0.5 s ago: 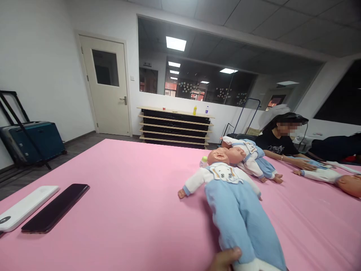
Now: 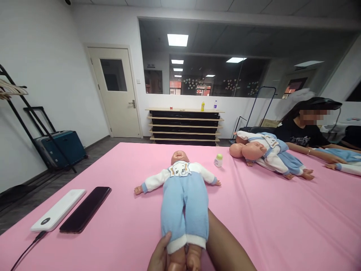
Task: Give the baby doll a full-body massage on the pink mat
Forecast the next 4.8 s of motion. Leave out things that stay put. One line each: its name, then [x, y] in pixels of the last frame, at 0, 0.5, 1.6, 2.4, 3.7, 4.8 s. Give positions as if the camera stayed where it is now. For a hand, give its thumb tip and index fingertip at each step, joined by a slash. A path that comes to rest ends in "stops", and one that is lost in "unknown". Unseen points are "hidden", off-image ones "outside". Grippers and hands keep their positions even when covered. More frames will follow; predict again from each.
baby doll in blue and white elephant romper: [183, 183] [178, 190] [175, 198] [178, 193] [180, 192] [182, 185]
left hand: [179, 228]/[197, 235] [175, 235]/[187, 256] outside/[174, 255] [135, 213]/[139, 196] [162, 173]/[164, 161] [180, 156]/[180, 154]

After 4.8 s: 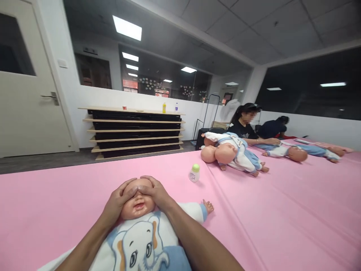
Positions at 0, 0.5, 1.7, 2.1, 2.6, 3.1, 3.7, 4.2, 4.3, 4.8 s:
baby doll in blue and white elephant romper: [146, 263] [145, 267] [140, 263] [141, 266] [140, 268] [144, 266] [144, 269] [144, 270] stops
right hand: [141, 187]/[142, 177] [144, 183]/[143, 178] [144, 187]/[143, 179] [144, 186]/[143, 179] [149, 183]/[144, 179] [140, 187]/[144, 176] [136, 185]/[146, 175] [144, 178]/[142, 175] [145, 178]/[143, 175] [141, 181]/[142, 175]

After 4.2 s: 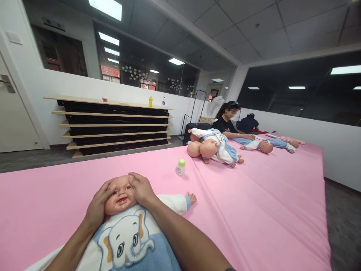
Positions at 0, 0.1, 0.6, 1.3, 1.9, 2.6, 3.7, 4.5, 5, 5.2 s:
baby doll in blue and white elephant romper: [132, 259] [132, 259] [132, 261] [133, 262] outside [129, 268] [132, 263] [131, 262] [133, 252] [132, 265]
right hand: [129, 176]/[128, 173] [131, 176]/[128, 173] [126, 179]/[127, 173] [126, 180]/[127, 174] [125, 182]/[127, 174] [132, 176]/[128, 174] [129, 177]/[127, 174] [129, 179]/[128, 174] [127, 182]/[129, 174] [125, 184]/[128, 174]

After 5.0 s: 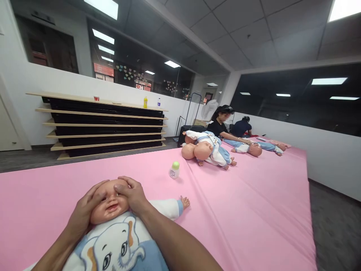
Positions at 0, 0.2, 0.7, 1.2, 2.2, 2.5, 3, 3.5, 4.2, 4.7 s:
baby doll in blue and white elephant romper: [120, 263] outside outside outside outside stops

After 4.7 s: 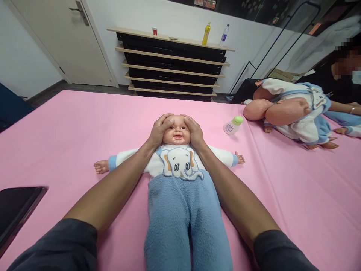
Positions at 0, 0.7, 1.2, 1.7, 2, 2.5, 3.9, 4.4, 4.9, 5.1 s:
left hand: [172, 121]/[174, 116] [172, 121]/[175, 116] [168, 118]/[174, 117] [173, 121]/[174, 116] [167, 118]/[174, 117] [173, 120]/[175, 116] [182, 141]/[171, 116] [176, 138]/[170, 117] stops
right hand: [186, 119]/[181, 116] [185, 120]/[182, 116] [185, 120]/[182, 116] [183, 121]/[182, 116] [188, 117]/[183, 116] [184, 120]/[182, 115] [180, 143]/[192, 118] [187, 137]/[192, 119] [189, 136]/[192, 119] [183, 142]/[192, 118]

